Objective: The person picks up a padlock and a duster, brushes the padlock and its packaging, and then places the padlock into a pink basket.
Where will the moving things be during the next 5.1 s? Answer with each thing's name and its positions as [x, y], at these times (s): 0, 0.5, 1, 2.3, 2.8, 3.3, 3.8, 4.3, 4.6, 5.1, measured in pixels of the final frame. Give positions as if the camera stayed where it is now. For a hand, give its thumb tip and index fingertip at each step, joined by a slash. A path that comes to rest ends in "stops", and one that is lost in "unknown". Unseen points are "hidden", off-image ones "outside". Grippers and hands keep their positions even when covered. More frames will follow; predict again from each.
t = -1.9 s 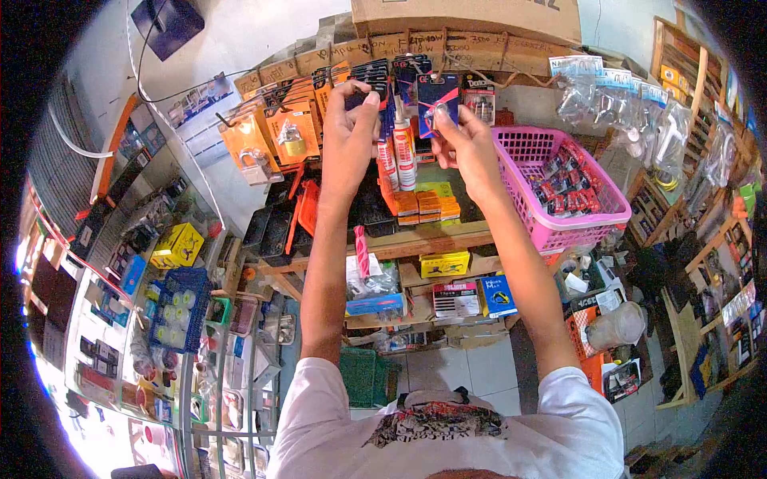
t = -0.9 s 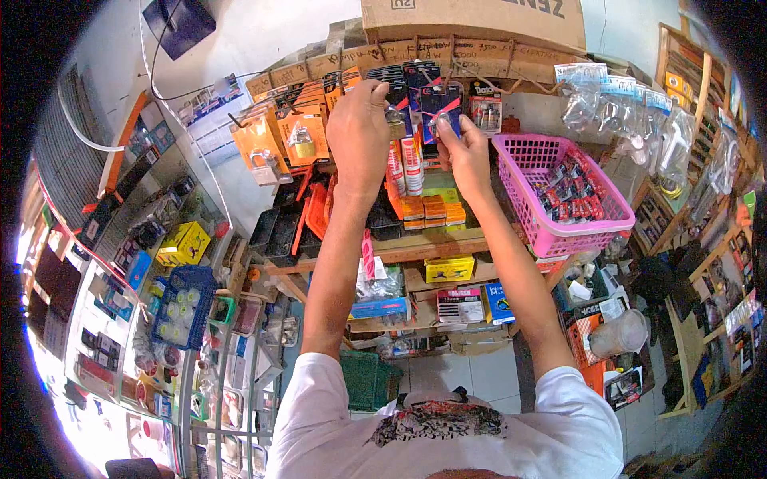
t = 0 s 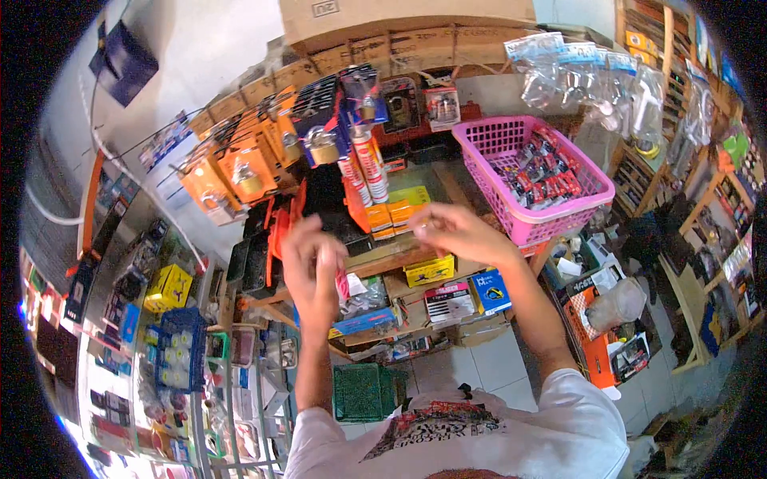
brass padlock on blue card: hidden hidden hidden hidden [501, 318] [399, 402] [300, 393] [298, 383] [298, 381] [306, 377]
black feather duster with pink handle: [328, 213] [328, 213] [328, 213] [328, 213] [328, 213] [328, 213] [328, 213] [328, 213] [328, 213] [357, 271]
left hand: [325, 244]/[318, 224] [432, 397]/[425, 397] [412, 401]/[405, 405] [416, 400]/[416, 402] [449, 322]/[481, 325] [389, 367]/[418, 367] [276, 381]/[292, 372] [279, 375]/[291, 366] [280, 374]/[293, 363] [290, 370]/[301, 362]
right hand: [419, 235]/[413, 231] [548, 196]/[540, 186] [525, 175]/[528, 167] [503, 151]/[501, 139] [520, 325]/[491, 312] [409, 398]/[397, 394] [377, 293]/[359, 301] [343, 267]/[325, 277] [337, 274]/[326, 282] [371, 379]/[369, 370]

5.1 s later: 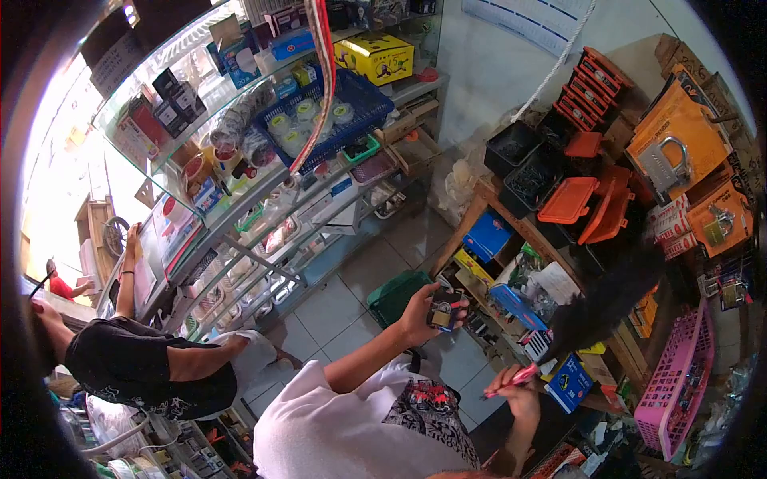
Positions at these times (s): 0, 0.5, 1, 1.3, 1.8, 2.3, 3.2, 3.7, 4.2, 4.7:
brass padlock on blue card: [445, 310] [455, 313] [458, 306] [453, 293] hidden hidden hidden hidden hidden hidden
black feather duster with pink handle: [596, 309] [489, 343] [477, 327] [474, 334] [472, 333] [480, 337] [473, 357] [454, 345] [462, 352] [488, 366]
left hand: [438, 285]/[459, 294] [448, 287]/[470, 296] [458, 275]/[482, 284] [440, 261]/[472, 267] [472, 291]/[488, 297] [481, 295]/[492, 295] [501, 296]/[514, 298] [472, 290]/[486, 289] [481, 301]/[495, 302] [495, 292]/[508, 294]
right hand: [502, 392]/[508, 383] [467, 414]/[463, 413] [468, 409]/[472, 399] [466, 423]/[473, 410] [466, 413]/[471, 398] [466, 418]/[474, 402] outside outside outside [489, 430]/[501, 416]

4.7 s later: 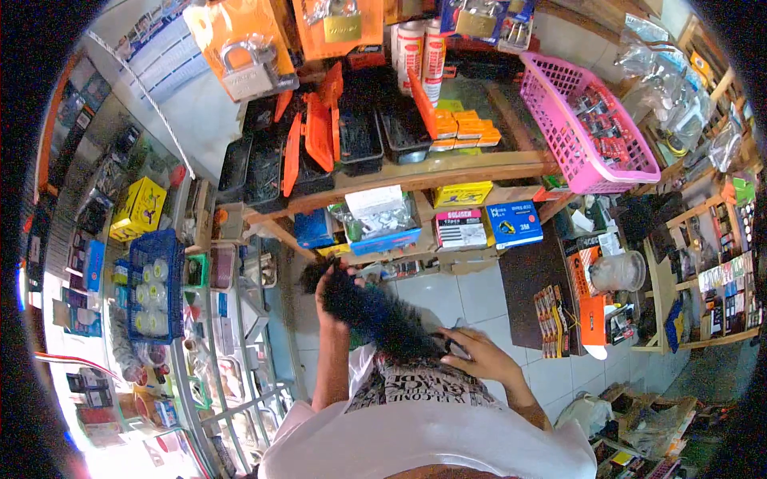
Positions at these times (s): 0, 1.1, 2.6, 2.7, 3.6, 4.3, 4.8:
brass padlock on blue card: hidden [345, 263] hidden [332, 288] hidden hidden hidden
black feather duster with pink handle: [383, 319] [379, 311] [388, 305] [396, 294] [379, 296] [378, 298] [360, 306]
left hand: [325, 270]/[336, 260] [310, 265]/[333, 242] [299, 277]/[328, 253] [300, 278]/[327, 254] [335, 283]/[365, 263] [311, 282]/[338, 256] [307, 278]/[333, 253]
right hand: [448, 354]/[445, 334] [450, 346]/[438, 331] [457, 344]/[451, 333] [457, 346]/[450, 336] [438, 342]/[432, 334] [436, 346]/[431, 341] [428, 351]/[421, 338]

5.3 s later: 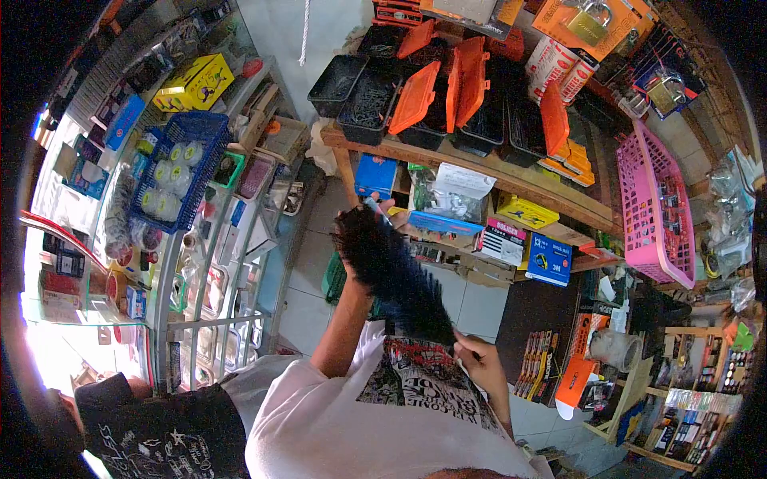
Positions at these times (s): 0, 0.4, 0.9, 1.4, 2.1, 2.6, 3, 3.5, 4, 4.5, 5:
black feather duster with pink handle: [403, 283] [407, 276] [415, 270] [416, 267] [432, 266] [430, 259] [432, 265] [419, 275] [423, 283] [421, 283] [412, 271]
left hand: [339, 217]/[375, 196] [341, 214]/[380, 195] [344, 211]/[378, 196] [348, 212]/[384, 200] [372, 216]/[414, 207] [394, 226]/[430, 218] [357, 211]/[395, 196] [354, 217]/[397, 199] [333, 209]/[363, 190] [334, 207]/[366, 187] [340, 207]/[378, 193]
right hand: [457, 347]/[456, 329] [464, 347]/[463, 331] [466, 343]/[464, 328] [464, 341]/[463, 327] [471, 340]/[466, 329] [468, 336]/[464, 329] [469, 344]/[468, 333] [469, 348]/[468, 335] [472, 354]/[469, 342] [468, 351]/[467, 340] [459, 346]/[458, 336]

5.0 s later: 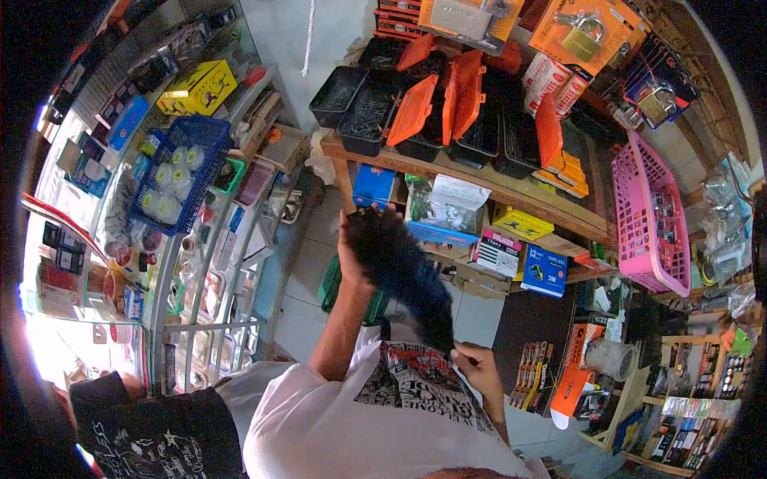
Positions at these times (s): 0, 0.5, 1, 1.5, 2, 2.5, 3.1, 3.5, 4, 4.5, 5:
brass padlock on blue card: [360, 222] [363, 223] [367, 223] [371, 223] [376, 223] [379, 225] [383, 227] [376, 228] [364, 227] [378, 254] [376, 235]
black feather duster with pink handle: [407, 280] [401, 296] [408, 286] [417, 257] [395, 282] [402, 271] [393, 281] [396, 289] [400, 290] [415, 256] [395, 285]
left hand: [338, 215]/[375, 203] [350, 220]/[375, 214] [338, 221]/[388, 203] [395, 258]/[447, 255] [335, 221]/[386, 209] [333, 220]/[387, 207] [330, 223]/[381, 202] [319, 225]/[368, 199] [327, 226]/[371, 206] [341, 234]/[382, 211] [338, 232]/[373, 215]
right hand: [453, 354]/[452, 344] [460, 359]/[459, 345] [456, 349]/[456, 335] [448, 332]/[450, 317] [447, 342]/[447, 332] [454, 336]/[456, 321] [450, 342]/[449, 333] [451, 347]/[449, 339] [464, 343]/[462, 335] [455, 330]/[454, 319] [451, 339]/[450, 334]

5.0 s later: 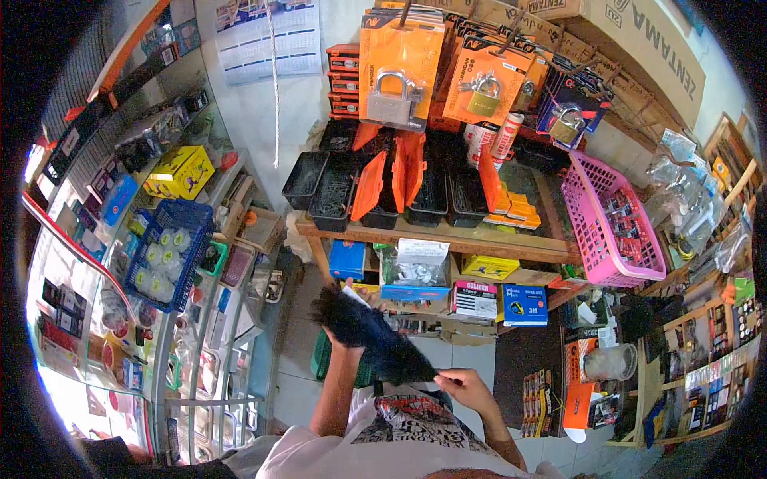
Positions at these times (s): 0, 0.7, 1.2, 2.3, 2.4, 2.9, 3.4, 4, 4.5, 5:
brass padlock on blue card: [354, 299] [365, 315] [352, 331] [395, 325] [429, 319] [591, 196] [592, 123] [580, 119] stops
black feather duster with pink handle: [378, 340] [465, 210] [460, 201] [482, 207] stops
left hand: [321, 301]/[349, 282] [336, 299]/[367, 283] [323, 314]/[353, 298] [367, 306]/[396, 300] [415, 305]/[422, 294] [608, 217]/[590, 148] [617, 172]/[578, 103] [615, 187]/[613, 133] [600, 343]/[596, 298] [426, 411]/[418, 404]
right hand: [439, 380]/[437, 377] [493, 266]/[484, 263] [471, 246]/[471, 236] [501, 276]/[517, 249] [492, 336]/[492, 296] [597, 228]/[600, 205] [618, 148]/[607, 145] [610, 222]/[605, 198] [651, 233]/[645, 232] [604, 234]/[612, 235]

